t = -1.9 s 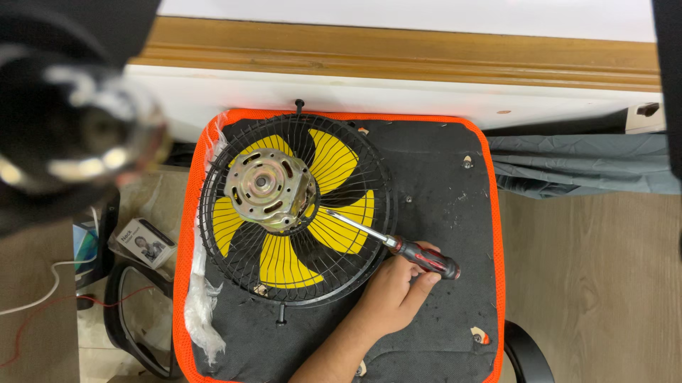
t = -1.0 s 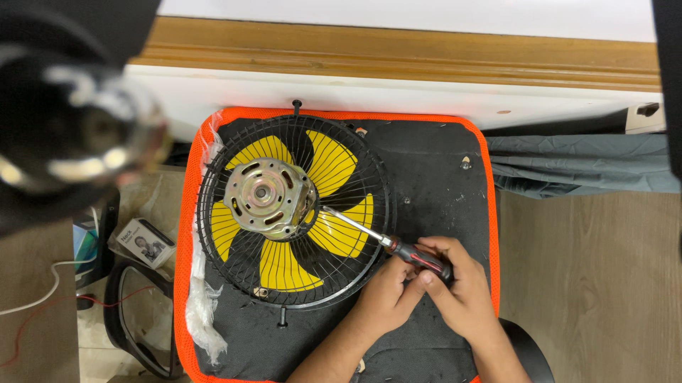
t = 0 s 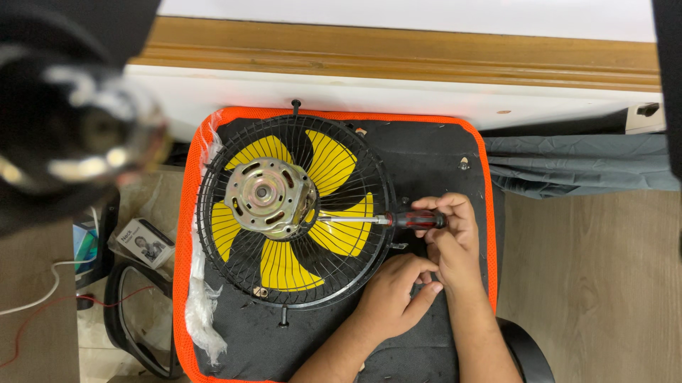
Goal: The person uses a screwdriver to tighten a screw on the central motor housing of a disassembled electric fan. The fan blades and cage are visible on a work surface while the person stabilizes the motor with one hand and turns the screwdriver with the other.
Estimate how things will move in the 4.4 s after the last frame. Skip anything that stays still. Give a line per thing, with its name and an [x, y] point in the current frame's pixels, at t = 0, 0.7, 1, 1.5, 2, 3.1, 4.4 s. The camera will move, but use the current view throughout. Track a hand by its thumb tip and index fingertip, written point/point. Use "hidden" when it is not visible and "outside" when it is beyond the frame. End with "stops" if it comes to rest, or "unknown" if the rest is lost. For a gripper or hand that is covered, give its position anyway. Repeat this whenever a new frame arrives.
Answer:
red and black screwdriver: [396, 220] [398, 213] [404, 214] [403, 207] [410, 216] [391, 214] [378, 224]
left hand: [439, 286]/[435, 271] [446, 296]/[433, 287] [447, 298]/[434, 288] [446, 299]/[434, 289] [446, 299]/[435, 289] [458, 309]/[460, 253] [466, 331]/[467, 277]
right hand: [434, 233]/[440, 201] [431, 238]/[433, 210] [454, 219]/[436, 209] [450, 228]/[436, 210] [474, 225]/[457, 203] [435, 211]/[435, 188] [427, 219]/[424, 192]

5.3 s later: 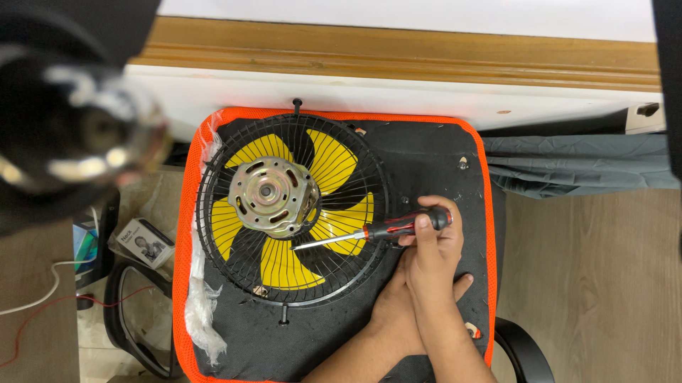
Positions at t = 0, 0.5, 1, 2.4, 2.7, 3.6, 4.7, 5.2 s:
red and black screwdriver: [378, 231] [378, 231] [385, 230] [372, 240] [361, 231] stops
right hand: [422, 216]/[421, 199] [423, 224]/[423, 199] [428, 210]/[426, 192] [406, 247]/[443, 222] [396, 236]/[418, 210] [398, 233]/[412, 220] [405, 229]/[415, 211] [404, 227]/[414, 208]

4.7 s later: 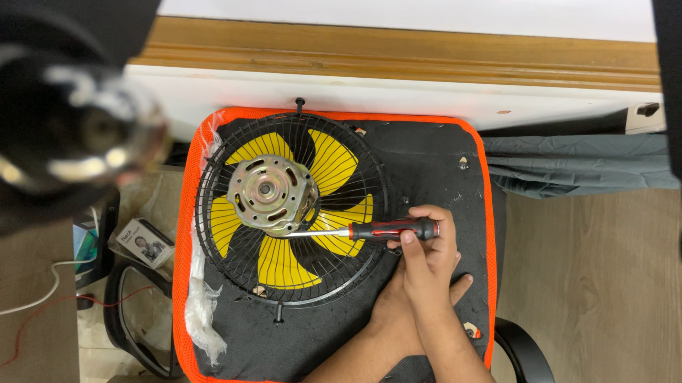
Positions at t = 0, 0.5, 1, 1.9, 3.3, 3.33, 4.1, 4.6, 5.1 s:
red and black screwdriver: [364, 231] [363, 232] [357, 228] [374, 229] [384, 221] stops
left hand: [458, 322]/[467, 277] [458, 321]/[460, 270] [412, 340]/[408, 300] [340, 230]/[331, 229] [340, 219]/[325, 213] stops
right hand: [404, 230]/[414, 211] [403, 227]/[413, 208] [402, 221]/[405, 204] [421, 233]/[428, 215] [419, 233]/[449, 198] [417, 232]/[450, 201] [415, 229]/[446, 201] [415, 227]/[444, 209] [411, 231]/[449, 205]

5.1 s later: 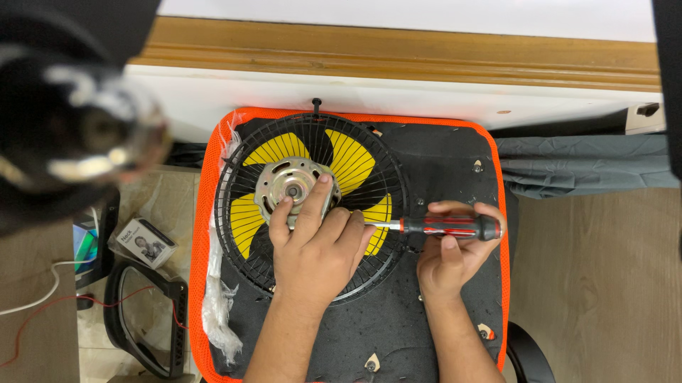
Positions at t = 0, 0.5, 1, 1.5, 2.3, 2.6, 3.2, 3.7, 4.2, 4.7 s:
red and black screwdriver: [413, 226] [414, 227] [414, 227] [414, 228] [412, 224] [409, 220] [400, 223] [416, 228] stops
right hand: [445, 233]/[480, 207] [445, 236]/[481, 212] [441, 236]/[480, 213] [442, 232]/[479, 213] [453, 230]/[473, 205] [448, 220]/[463, 195] [441, 218]/[440, 197] [471, 229]/[462, 212] [456, 240]/[472, 205] [449, 233]/[466, 205]

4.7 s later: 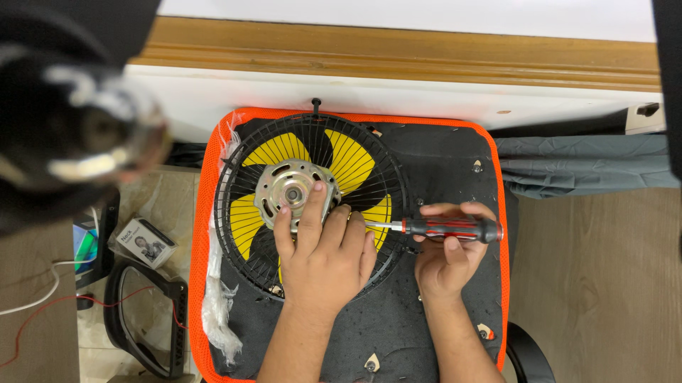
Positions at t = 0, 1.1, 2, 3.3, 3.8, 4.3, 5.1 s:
red and black screwdriver: [417, 227] [409, 220] [422, 231] [407, 229] [433, 226] [421, 222] [421, 227]
right hand: [449, 234]/[466, 205] [443, 222]/[460, 196] [471, 231]/[473, 209] [444, 230]/[459, 213] [482, 230]/[489, 211] [458, 235]/[478, 200] [458, 238]/[473, 210]

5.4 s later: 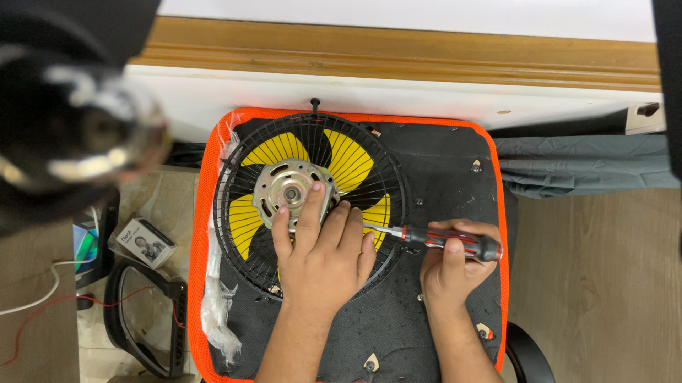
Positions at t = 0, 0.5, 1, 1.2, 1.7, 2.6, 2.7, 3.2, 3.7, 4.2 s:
right hand: [453, 240]/[463, 226] [455, 246]/[469, 222] [471, 244]/[479, 228] [462, 243]/[475, 228] [461, 244]/[482, 217] [460, 248]/[477, 226] stops

